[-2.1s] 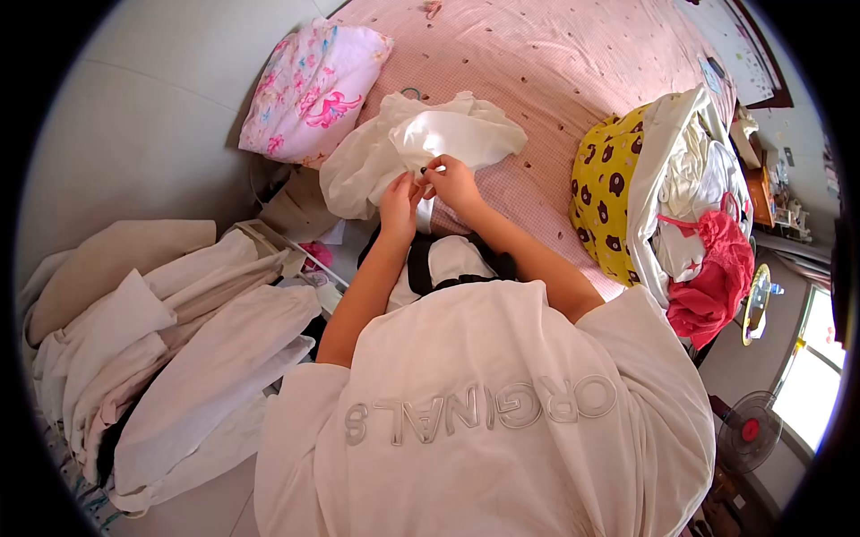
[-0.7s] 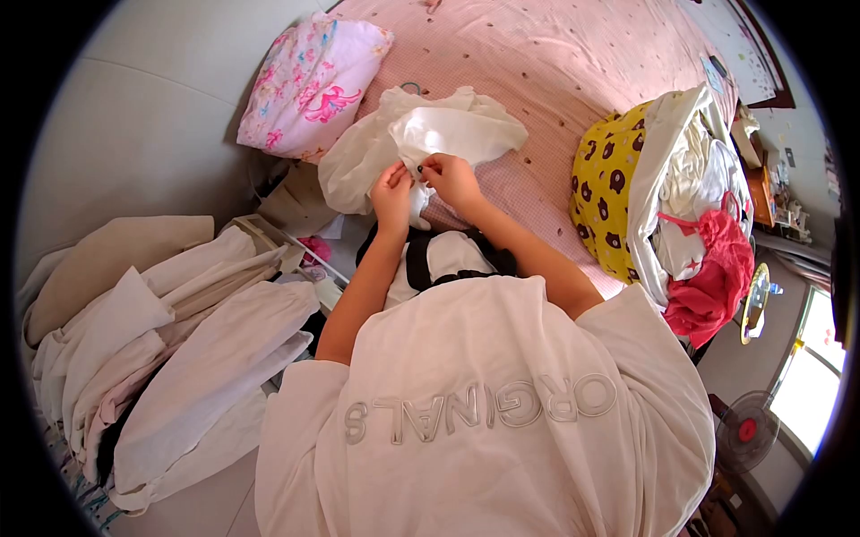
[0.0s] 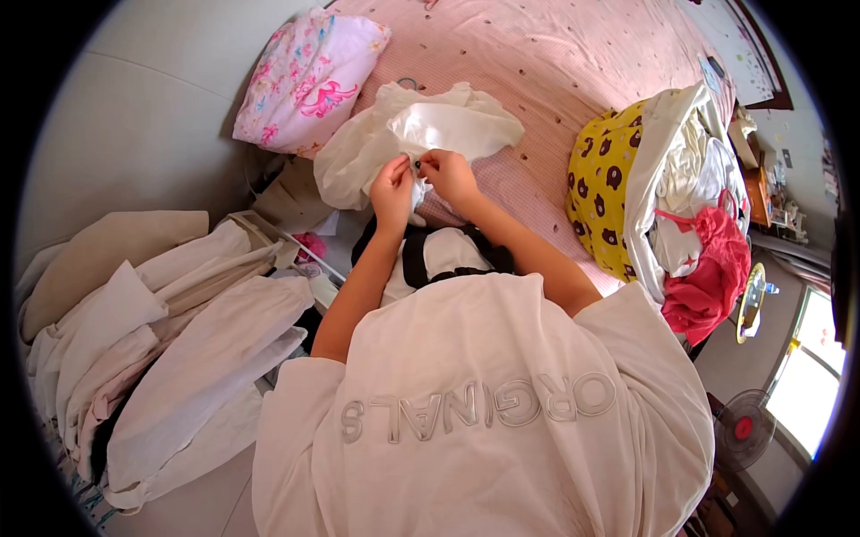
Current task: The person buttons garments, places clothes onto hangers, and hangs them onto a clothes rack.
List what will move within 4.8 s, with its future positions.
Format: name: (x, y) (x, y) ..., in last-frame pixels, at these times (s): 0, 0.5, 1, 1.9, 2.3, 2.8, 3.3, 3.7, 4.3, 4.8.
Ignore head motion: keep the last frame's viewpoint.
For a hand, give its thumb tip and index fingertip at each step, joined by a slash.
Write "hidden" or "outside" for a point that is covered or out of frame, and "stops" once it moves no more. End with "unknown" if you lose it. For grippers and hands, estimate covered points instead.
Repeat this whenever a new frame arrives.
white collared blouse: (413, 133) (413, 133) (414, 134) (419, 126) (418, 125) (430, 124) (430, 117) (427, 120) stops
left hand: (407, 167)/(404, 155) (411, 172)/(407, 156) (415, 175)/(409, 172) (412, 164)/(416, 171) (413, 159)/(417, 166) (399, 111)/(404, 117) (400, 119)/(404, 126) (398, 128)/(396, 130) (393, 150)/(395, 150) (389, 155)/(386, 139)
right hand: (424, 167)/(423, 163) (418, 165)/(416, 169) (421, 165)/(420, 167) (427, 163)/(421, 164) (430, 155)/(427, 156) (430, 165)/(427, 156) (434, 157)/(439, 144) (423, 156)/(423, 158) (430, 149)/(434, 150) (421, 157)/(421, 158)

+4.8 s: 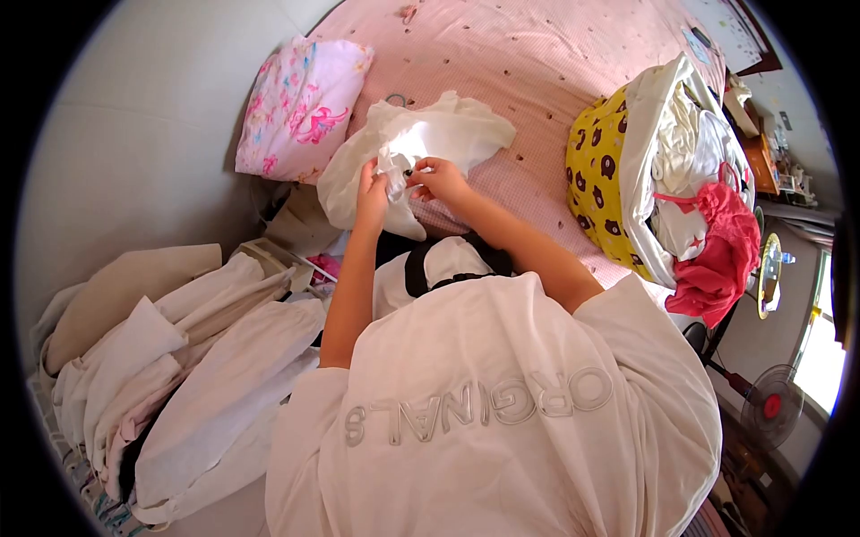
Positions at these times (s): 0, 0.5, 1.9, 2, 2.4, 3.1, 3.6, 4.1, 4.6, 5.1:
left hand: (382, 174)/(377, 158) (390, 178)/(383, 163) (402, 187)/(404, 184) (402, 188)/(405, 185) (400, 188)/(409, 192) (391, 194)/(394, 198) (388, 192)/(382, 172) (368, 176)/(365, 169) (396, 193)/(397, 191) (404, 195)/(403, 195)
right hand: (412, 172)/(412, 173) (414, 166)/(417, 164) (413, 181)/(414, 188) (412, 182)/(413, 190) (413, 186)/(414, 192) (420, 173)/(423, 171) (408, 181)/(404, 181) (407, 195)/(405, 194) (409, 186)/(407, 180) (408, 188)/(406, 184)

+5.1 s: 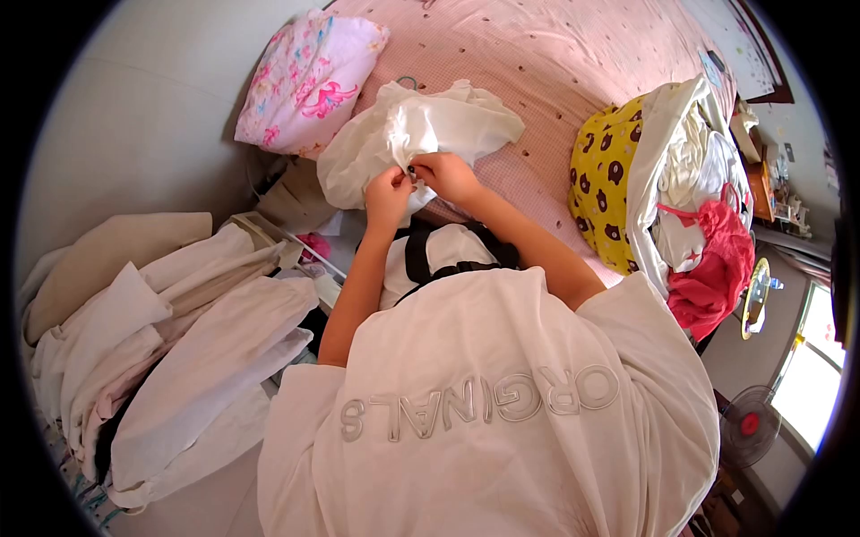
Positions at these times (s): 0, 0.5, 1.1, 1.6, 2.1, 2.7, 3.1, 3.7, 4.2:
left hand: (411, 177)/(410, 177) (409, 179)/(409, 180) (412, 180)/(408, 179) (405, 177)/(404, 179) (394, 167)/(401, 174) (374, 167)/(379, 168) (384, 157)/(383, 158) (413, 159)/(409, 148) (398, 155)/(399, 147)
right hand: (417, 170)/(415, 165) (418, 170)/(419, 174) (417, 173)/(418, 177) (417, 174)/(416, 176) (411, 180)/(413, 180) (426, 173)/(423, 159) (429, 159)/(428, 150) (430, 140)/(432, 127) (417, 164)/(410, 153)

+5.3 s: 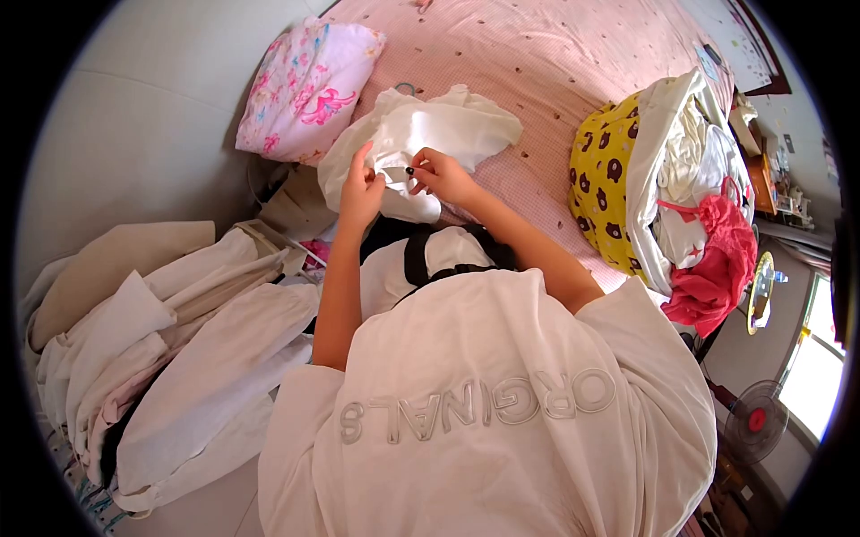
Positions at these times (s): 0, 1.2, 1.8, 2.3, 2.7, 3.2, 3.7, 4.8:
left hand: (381, 178)/(371, 146) (397, 178)/(401, 177) (396, 179)/(401, 181) (403, 182)/(400, 181) (410, 187)/(403, 184) (407, 186)/(401, 188) (391, 178)/(397, 180) (343, 164)/(354, 156)
right hand: (413, 172)/(413, 169) (416, 172)/(418, 170) (412, 176)/(413, 172) (413, 176)/(411, 177) (413, 183)/(414, 181) (415, 181)/(412, 180) (411, 189)/(409, 183) (408, 174)/(408, 154)

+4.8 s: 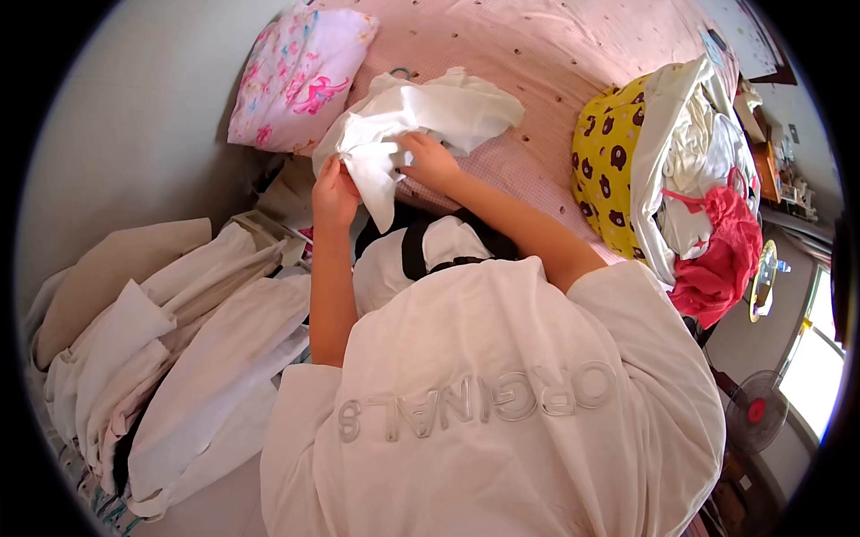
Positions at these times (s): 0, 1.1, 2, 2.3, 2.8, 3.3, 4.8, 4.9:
white collared blouse: (407, 122) (408, 131) (409, 138) (409, 142) (420, 130) (418, 135) (424, 107) (423, 111)
teal clothes hanger: (400, 72) (400, 72) (400, 72) (400, 72) (400, 72) (400, 72) (431, 49) (437, 55)
left hand: (336, 157)/(347, 147) (447, 190)/(446, 185) (396, 149)/(375, 149) (398, 189)/(384, 178) (405, 132)/(392, 123) (400, 186)/(393, 179) (341, 68)/(346, 53) (342, 73)/(341, 63)
right hand: (404, 163)/(404, 143) (441, 140)/(456, 113) (417, 115)/(424, 78) (439, 114)/(436, 108) (459, 116)/(460, 82) (466, 107)/(463, 100) (491, 68)/(488, 51) (494, 66)/(497, 53)

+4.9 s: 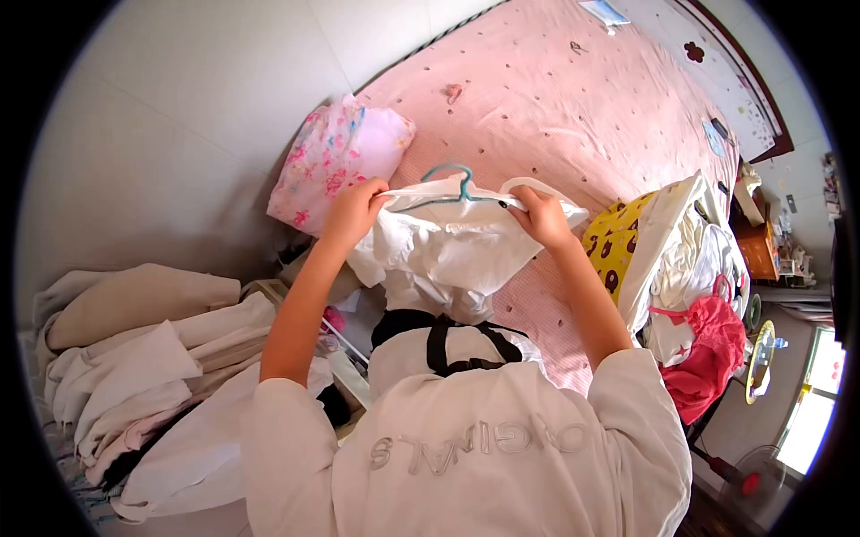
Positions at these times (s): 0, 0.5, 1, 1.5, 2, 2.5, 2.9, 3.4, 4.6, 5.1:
white collared blouse: (447, 246) (451, 257) (440, 261) (429, 272) (415, 274) (337, 320) (308, 456) (362, 531) outside (225, 522)
teal clothes hanger: (465, 195) (462, 191) (434, 196) (416, 212) (406, 190) (266, 222) (217, 400) (255, 481) outside (121, 531)
left hand: (385, 198)/(386, 189) (396, 232)/(390, 203) (363, 225)/(356, 211) (370, 238)/(364, 212) (348, 237)/(343, 229) (235, 298)/(228, 295) (226, 458)/(222, 456) outside (335, 508)/(307, 509) (341, 490)/(330, 482)
right hand: (510, 209)/(514, 197) (502, 205)/(515, 194) (485, 211)/(493, 197) (467, 225)/(476, 213) (481, 199)/(481, 189) (408, 200)/(396, 191) (335, 337)/(323, 320) (359, 466)/(352, 455) outside (126, 513)/(117, 501)

